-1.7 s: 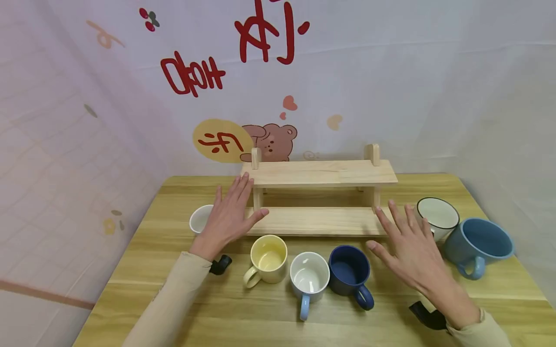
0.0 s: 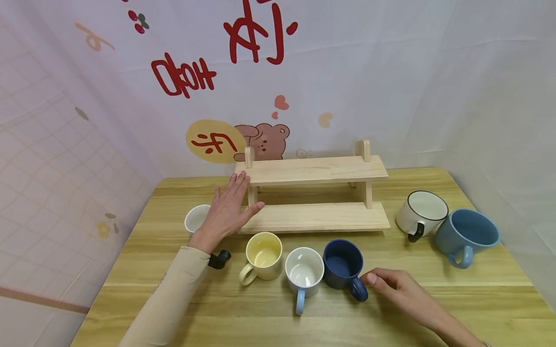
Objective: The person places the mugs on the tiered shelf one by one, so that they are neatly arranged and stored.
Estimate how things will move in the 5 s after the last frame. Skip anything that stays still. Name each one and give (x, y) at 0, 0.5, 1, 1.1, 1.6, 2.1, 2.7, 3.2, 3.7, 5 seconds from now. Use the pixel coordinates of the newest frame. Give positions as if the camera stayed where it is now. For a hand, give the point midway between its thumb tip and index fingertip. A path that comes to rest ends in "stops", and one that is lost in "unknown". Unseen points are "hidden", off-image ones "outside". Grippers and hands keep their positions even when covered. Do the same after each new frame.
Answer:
dark blue mug: (343, 264) (343, 265) (345, 263) (346, 262) (356, 241) (362, 217) (359, 184) (360, 164) (356, 154) (352, 152)
right hand: (367, 283) (356, 291) (363, 289) (365, 288) (376, 270) (381, 245) (376, 212) (373, 184) (366, 169) (357, 162)

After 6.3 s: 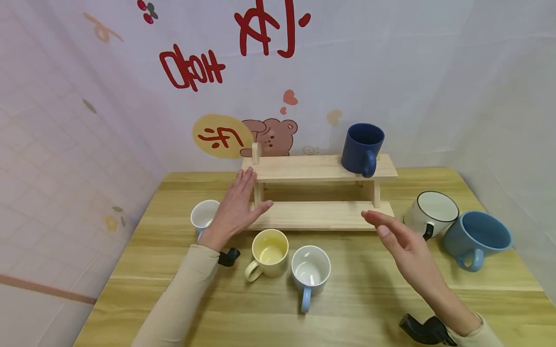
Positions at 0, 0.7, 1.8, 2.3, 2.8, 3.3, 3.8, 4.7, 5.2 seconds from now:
light blue mug with white inside: (311, 271) (311, 271) (310, 270) (312, 267) (319, 261) (319, 261) (321, 256) (333, 217) (330, 198)
right hand: (375, 221) (348, 276) (310, 310) (315, 304) (330, 292) (330, 291) (340, 282) (347, 247) (343, 227)

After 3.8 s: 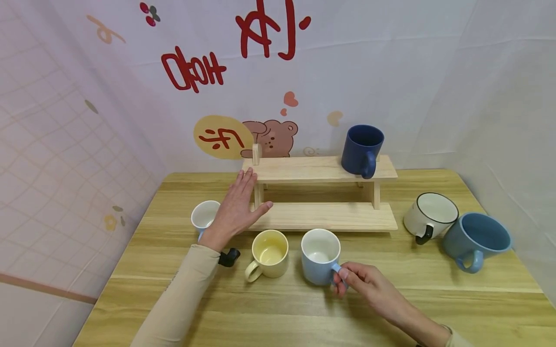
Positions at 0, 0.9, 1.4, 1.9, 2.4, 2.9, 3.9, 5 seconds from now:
light blue mug with white inside: (321, 256) (332, 217) (330, 199) (335, 177) (331, 164) (328, 156) (326, 152) (326, 152)
right hand: (340, 282) (347, 247) (342, 227) (344, 203) (335, 184) (329, 173) (325, 164) (336, 187)

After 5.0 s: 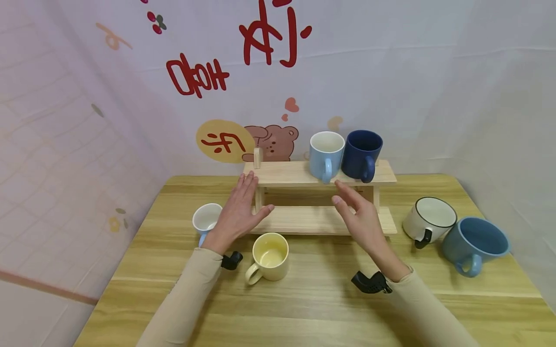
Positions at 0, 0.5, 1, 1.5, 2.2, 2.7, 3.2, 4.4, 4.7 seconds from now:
light blue mug with white inside: (208, 222) (208, 222) (208, 222) (208, 222) (208, 222) (209, 226) (209, 226) (209, 218) (212, 211)
right hand: (336, 191) (342, 220) (335, 236) (355, 233) (367, 239) (367, 240) unknown

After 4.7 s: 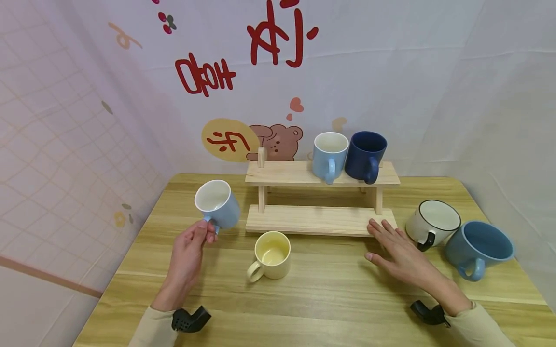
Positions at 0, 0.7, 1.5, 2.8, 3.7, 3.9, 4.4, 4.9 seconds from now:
light blue mug with white inside: (217, 205) (234, 188) (267, 169) (289, 156) stops
left hand: (207, 228) (224, 212) (263, 190) (290, 168) (295, 167) (295, 166) (294, 169) (279, 177)

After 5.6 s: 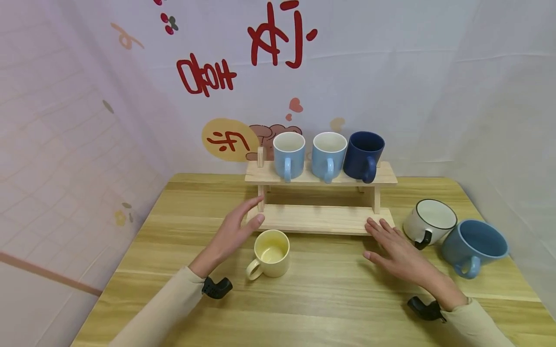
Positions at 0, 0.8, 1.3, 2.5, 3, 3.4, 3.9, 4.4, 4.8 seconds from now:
yellow mug: (272, 254) (272, 254) (272, 253) (276, 252) (271, 240) (268, 224) (269, 211) (271, 206) (271, 205)
left hand: (263, 207) (253, 248) (252, 268) (260, 272) (257, 262) (256, 247) (262, 234) (266, 226) (269, 225)

